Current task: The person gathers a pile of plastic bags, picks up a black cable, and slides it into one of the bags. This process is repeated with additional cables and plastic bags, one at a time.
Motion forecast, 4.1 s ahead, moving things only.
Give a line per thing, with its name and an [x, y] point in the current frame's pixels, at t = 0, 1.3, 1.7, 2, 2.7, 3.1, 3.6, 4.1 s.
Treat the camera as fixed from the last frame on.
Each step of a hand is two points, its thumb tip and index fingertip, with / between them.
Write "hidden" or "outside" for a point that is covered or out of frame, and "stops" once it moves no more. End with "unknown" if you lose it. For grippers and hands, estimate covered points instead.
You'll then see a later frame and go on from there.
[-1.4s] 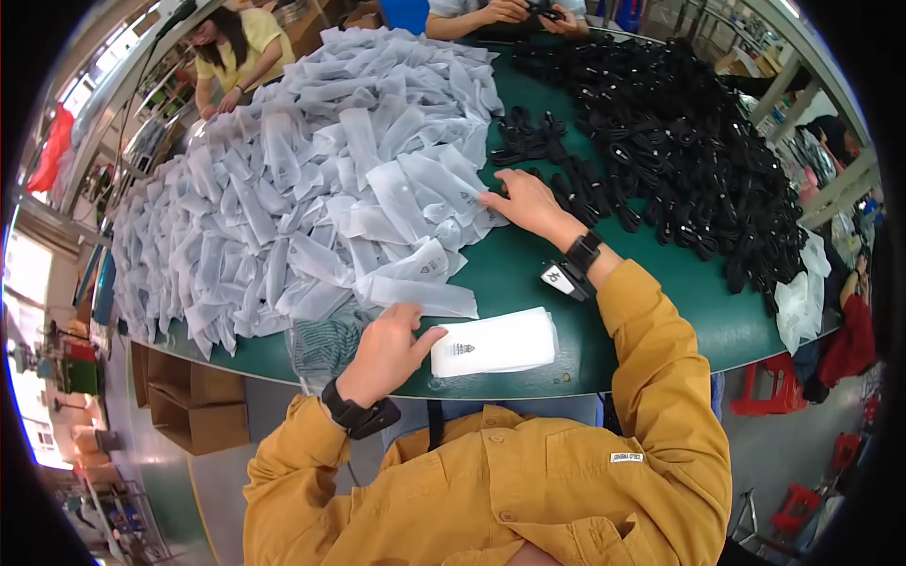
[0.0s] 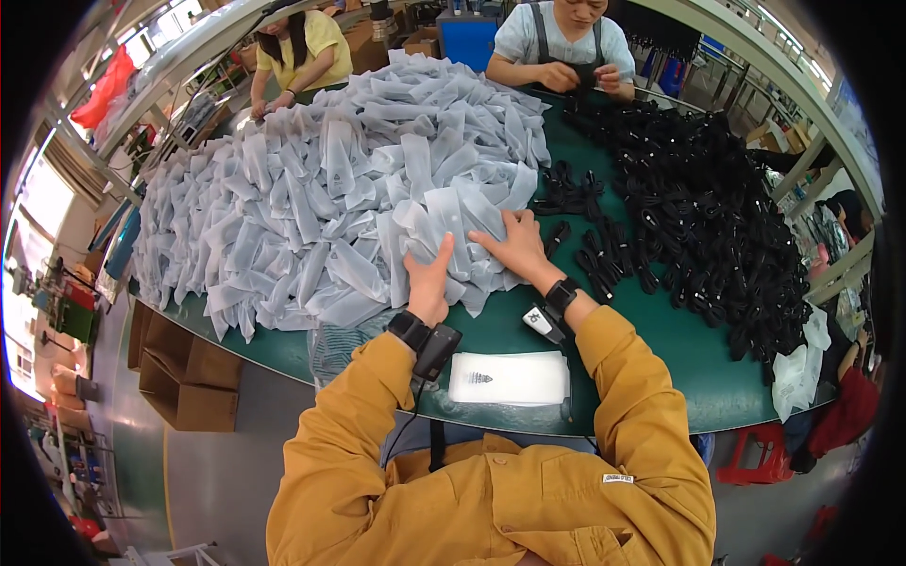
bunch of filled translucent bags: [464, 241] [473, 239] [513, 252] [521, 263] [379, 172] [306, 118] hidden hidden
left hand: [450, 236]/[417, 243] [471, 225]/[463, 210] [512, 235]/[502, 227] [519, 243]/[508, 236] [373, 157]/[371, 152] [284, 156]/[268, 157] [421, 314]/[429, 250] [397, 326]/[401, 268]
right hand: [471, 239]/[504, 211] [475, 235]/[479, 217] [515, 245]/[518, 226] [525, 254]/[527, 241] [375, 160]/[387, 142] [376, 142]/[393, 113] [430, 252]/[458, 197] [525, 196]/[539, 168]

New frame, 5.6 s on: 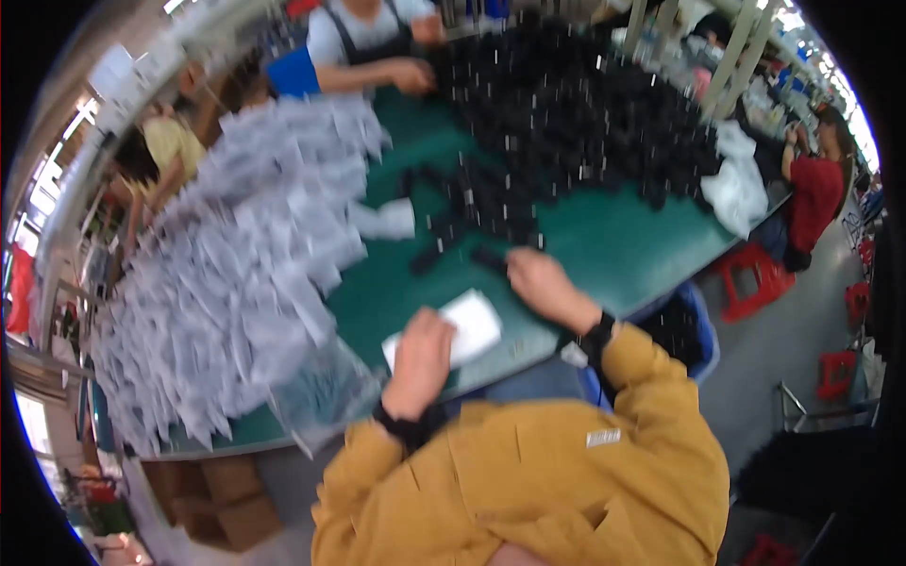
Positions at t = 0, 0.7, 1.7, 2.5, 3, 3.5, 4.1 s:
coiled black cable: [494, 262] [506, 291] [492, 317] [444, 321] [445, 315] [444, 334] [444, 325]
translucent plastic bag: [453, 330] [441, 345] [457, 336] [442, 346] [446, 349] stops
left hand: [453, 331]/[444, 334] [477, 330]/[472, 326] [463, 324]/[458, 321] [428, 301]/[434, 302] [423, 300]/[431, 304] [428, 304]/[430, 307] [418, 296]/[427, 296]
right hand: [513, 272]/[510, 260] [524, 302]/[514, 286] [499, 324]/[483, 309] [462, 342]/[458, 325] [460, 343]/[456, 329] [448, 331]/[445, 313] [454, 323]/[457, 314]

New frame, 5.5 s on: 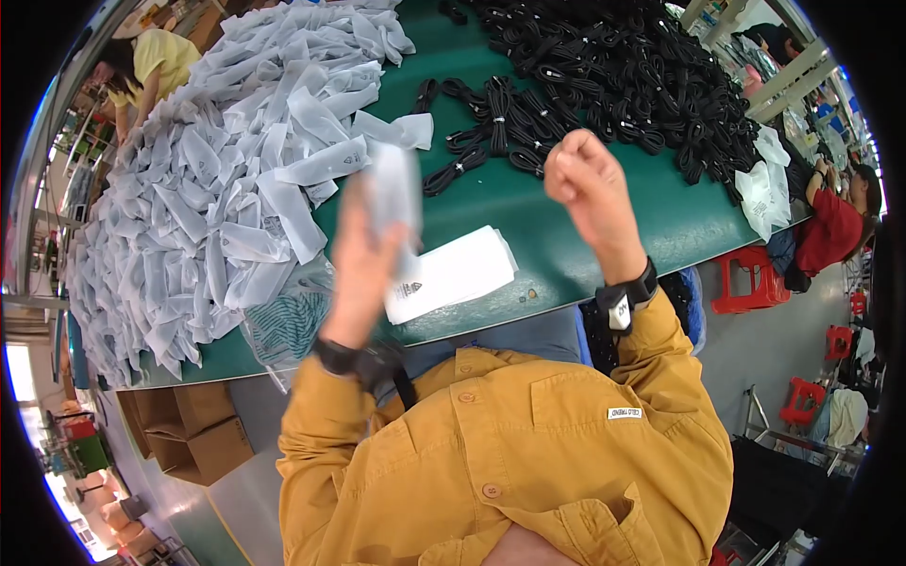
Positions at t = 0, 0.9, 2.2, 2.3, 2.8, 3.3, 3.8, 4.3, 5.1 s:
translucent plastic bag: [392, 201] [308, 185] hidden hidden hidden hidden hidden hidden hidden
coiled black cable: [529, 163] [522, 234] hidden hidden hidden hidden hidden hidden hidden
translucent plastic bag: [450, 273] [446, 273] [357, 175] [362, 163] [362, 163] [362, 163] [362, 163] hidden hidden
coiled black cable: [532, 140] [532, 140] [532, 140] [546, 146] [534, 230] [532, 251] [520, 267] hidden hidden
translucent plastic bag: hidden hidden [450, 273] [450, 273] [442, 275] [442, 274] [448, 273] [368, 190] [327, 173]
coiled black cable: [454, 170] [454, 170] [454, 170] [454, 170] [454, 170] [454, 170] [454, 170] [454, 170] [514, 220]
left hand: [402, 228]/[364, 182] [477, 264]/[473, 260] [316, 173]/[318, 165] [387, 200]/[382, 188] [481, 265]/[473, 262] [474, 261]/[470, 253] [486, 259]/[484, 256] [308, 171]/[318, 163] [475, 262]/[470, 259]
right hand: [560, 169]/[567, 168] [536, 254]/[540, 234] [551, 170]/[550, 142] [556, 166]/[553, 141] [548, 231]/[542, 226] [539, 261]/[538, 244] [521, 272]/[513, 254] [480, 212]/[466, 184] [519, 236]/[510, 210]

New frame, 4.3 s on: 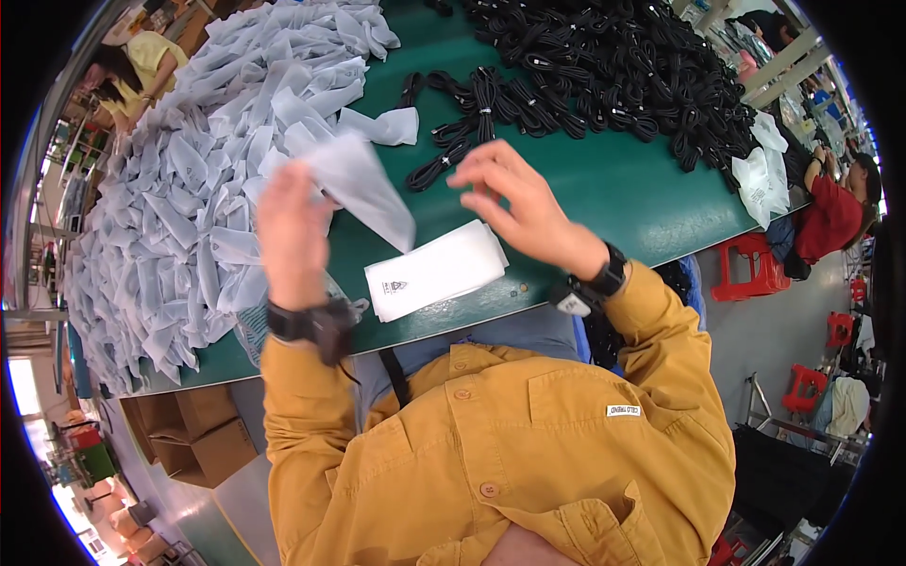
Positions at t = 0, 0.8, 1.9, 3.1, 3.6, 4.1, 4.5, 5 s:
translucent plastic bag: [357, 187] [316, 171] [316, 171] hidden hidden hidden hidden hidden
coiled black cable: [437, 166] [506, 213] [513, 271] hidden hidden hidden hidden hidden
translucent plastic bag: [435, 270] [436, 270] [431, 268] [309, 174] [309, 174] [309, 174] hidden hidden
coiled black cable: [484, 109] [484, 109] [484, 109] [493, 161] [510, 207] [515, 257] [484, 230] hidden
translucent plastic bag: hidden hidden hidden [433, 270] [436, 270] [437, 267] [467, 245] [342, 171]
left hand: [295, 170]/[305, 162] [468, 257]/[463, 253] [473, 268]/[473, 263] [476, 262]/[473, 252] [478, 261]/[469, 257] [476, 255]/[472, 252] [462, 227]/[460, 227] [337, 182]/[331, 172]
right hand: [470, 206]/[454, 178] [512, 229]/[502, 203] [514, 274]/[503, 266] [491, 171]/[485, 163] [519, 217]/[513, 196] [523, 259]/[513, 242] [504, 247]/[493, 225] [530, 113]/[528, 94]

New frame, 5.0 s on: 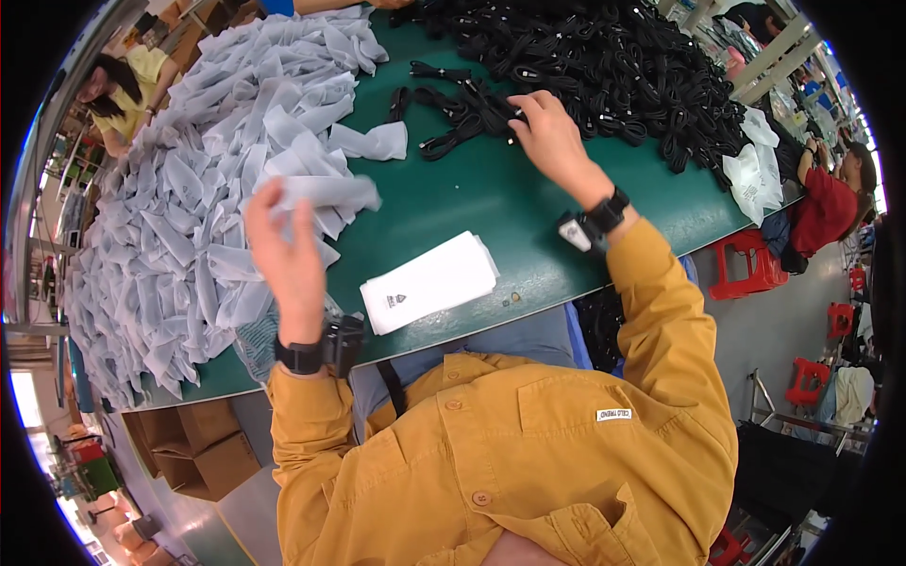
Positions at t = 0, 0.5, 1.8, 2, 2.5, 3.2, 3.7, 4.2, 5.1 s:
filled translucent bag: [369, 141] [369, 141] [369, 141] [369, 141] [369, 141] [362, 139] [316, 117] hidden hidden
translucent plastic bag: [326, 192] [374, 208] [374, 208] [374, 208] [373, 194] hidden hidden hidden hidden
coiled black cable: [512, 113] [518, 146] [502, 280] [480, 260] hidden hidden hidden hidden hidden
translucent plastic bag: [429, 283] [429, 283] [444, 284] [460, 270] [304, 230] [270, 211] hidden hidden hidden
coiled black cable: hidden [439, 143] [439, 143] [439, 143] [439, 143] hidden hidden [430, 137] [511, 241]
left hand: [321, 204]/[315, 194] [470, 273]/[460, 267] [467, 274]/[463, 270] [450, 256]/[444, 254] [268, 210]/[274, 213] [276, 226]/[258, 208] [347, 248]/[361, 201] [304, 266]/[293, 230] [401, 301]/[391, 298]
right hand: [511, 122]/[508, 103] [541, 163]/[542, 155] [509, 280]/[499, 270] [499, 261]/[487, 245] [382, 229]/[361, 229] [389, 131]/[400, 125] [338, 116]/[344, 109] [446, 150]/[419, 131] [515, 246]/[512, 215]

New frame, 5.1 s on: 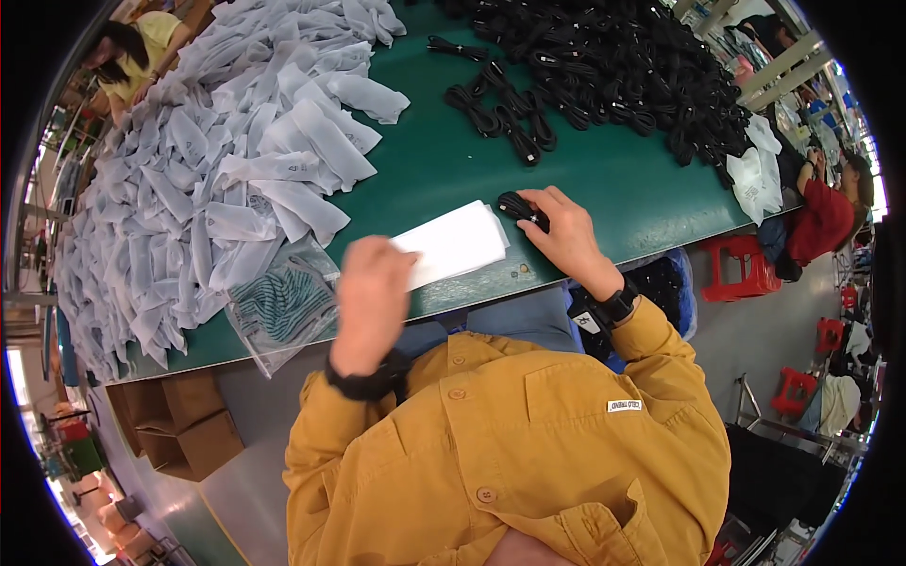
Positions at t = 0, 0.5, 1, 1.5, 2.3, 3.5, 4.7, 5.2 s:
coiled black cable: [524, 212] [525, 221] [529, 224] [509, 252] hidden hidden hidden hidden
translucent plastic bag: [442, 246] [432, 251] [431, 249] [433, 231] [359, 171] [338, 159] stops
coiled black cable: [518, 136] [518, 136] [518, 136] [518, 136] [518, 136] [521, 234] [512, 255] [440, 195]
translucent plastic bag: hidden hidden hidden hidden [439, 249] [435, 249] [435, 233] [428, 208]
left hand: [409, 265]/[399, 262] [475, 242]/[468, 235] [462, 244]/[459, 241] [468, 246]/[470, 240] [317, 150]/[323, 144] [461, 241]/[456, 240] [464, 249]/[465, 246] [391, 196]/[389, 191]
right hand: [525, 221]/[524, 191] [521, 233]/[520, 206] [534, 240]/[520, 221] [504, 259]/[493, 243] [503, 194]/[501, 163] [548, 254]/[554, 245] [517, 264]/[514, 250] [496, 229]/[484, 198]

